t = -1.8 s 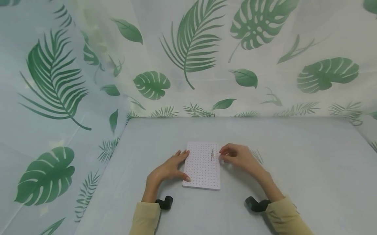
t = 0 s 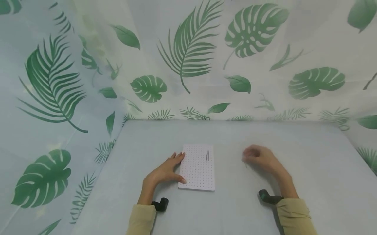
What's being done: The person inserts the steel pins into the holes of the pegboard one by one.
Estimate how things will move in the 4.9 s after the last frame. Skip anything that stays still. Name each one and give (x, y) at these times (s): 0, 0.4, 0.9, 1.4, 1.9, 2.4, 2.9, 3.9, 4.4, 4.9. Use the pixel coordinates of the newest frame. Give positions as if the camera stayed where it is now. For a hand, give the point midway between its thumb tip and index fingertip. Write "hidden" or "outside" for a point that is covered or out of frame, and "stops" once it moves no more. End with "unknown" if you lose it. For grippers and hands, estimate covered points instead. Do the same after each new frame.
thin steel pin: (243, 159) (241, 158) (234, 154) (221, 153) (215, 153) stops
right hand: (249, 156) (248, 155) (241, 151) (228, 150) (223, 151) (220, 153) (223, 154) (248, 155) (256, 158) (254, 159)

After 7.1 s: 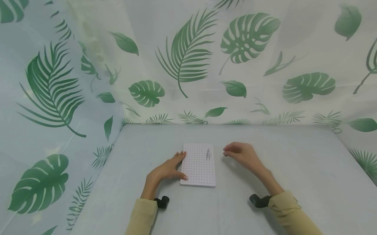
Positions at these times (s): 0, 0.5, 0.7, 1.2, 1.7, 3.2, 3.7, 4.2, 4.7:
thin steel pin: (224, 154) (215, 154) (212, 155) (209, 157) stops
right hand: (230, 152) (222, 152) (219, 153) (216, 156) (214, 157) (233, 158) (246, 160) (253, 160) (250, 161)

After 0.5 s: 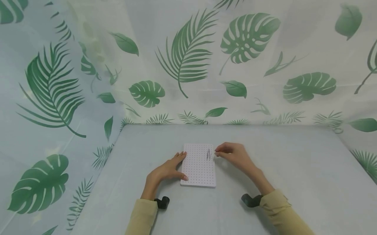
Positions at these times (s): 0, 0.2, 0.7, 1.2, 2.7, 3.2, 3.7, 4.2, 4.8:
thin steel pin: (216, 155) (212, 156) (210, 158) (206, 159) (208, 158) (208, 158) (208, 158) (208, 158) hidden
right hand: (222, 153) (219, 154) (216, 156) (214, 157) (234, 159) (247, 160) (254, 161) (251, 161) (258, 160)

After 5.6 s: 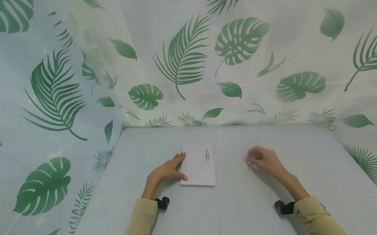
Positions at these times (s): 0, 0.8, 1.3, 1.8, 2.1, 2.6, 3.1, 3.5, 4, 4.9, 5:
thin steel pin: (248, 159) (241, 159) (234, 158) (225, 158) (220, 158) (216, 157) (212, 157) (210, 157) stops
right hand: (254, 157) (248, 157) (240, 156) (231, 156) (226, 156) (221, 155) (219, 155) (217, 154) (214, 157) (243, 157) (247, 157)

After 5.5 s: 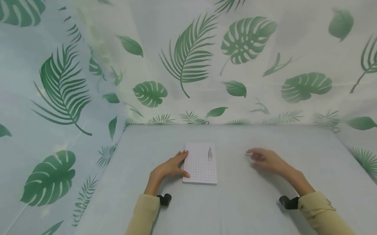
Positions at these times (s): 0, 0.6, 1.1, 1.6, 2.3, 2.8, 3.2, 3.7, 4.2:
thin steel pin: hidden hidden hidden (250, 160) (254, 161) (253, 158) (250, 157) (240, 157) (225, 158)
right hand: (254, 159) (253, 159) (254, 159) (254, 160) (261, 156) (260, 155) (258, 156) (246, 155) (232, 156)

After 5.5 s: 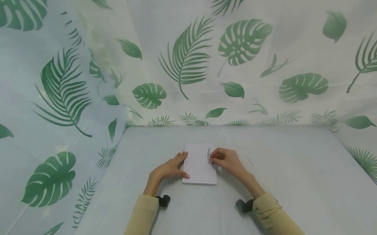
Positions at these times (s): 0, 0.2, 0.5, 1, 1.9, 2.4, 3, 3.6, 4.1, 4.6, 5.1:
thin steel pin: (249, 161) (249, 161) (249, 161) (249, 161) hidden hidden (249, 158) (250, 158) (252, 160) (248, 161) (239, 160)
right hand: (217, 159) (216, 160) (215, 159) (219, 161) (248, 156) (253, 157) (254, 156) (255, 157) (258, 156) (254, 156) (246, 157)

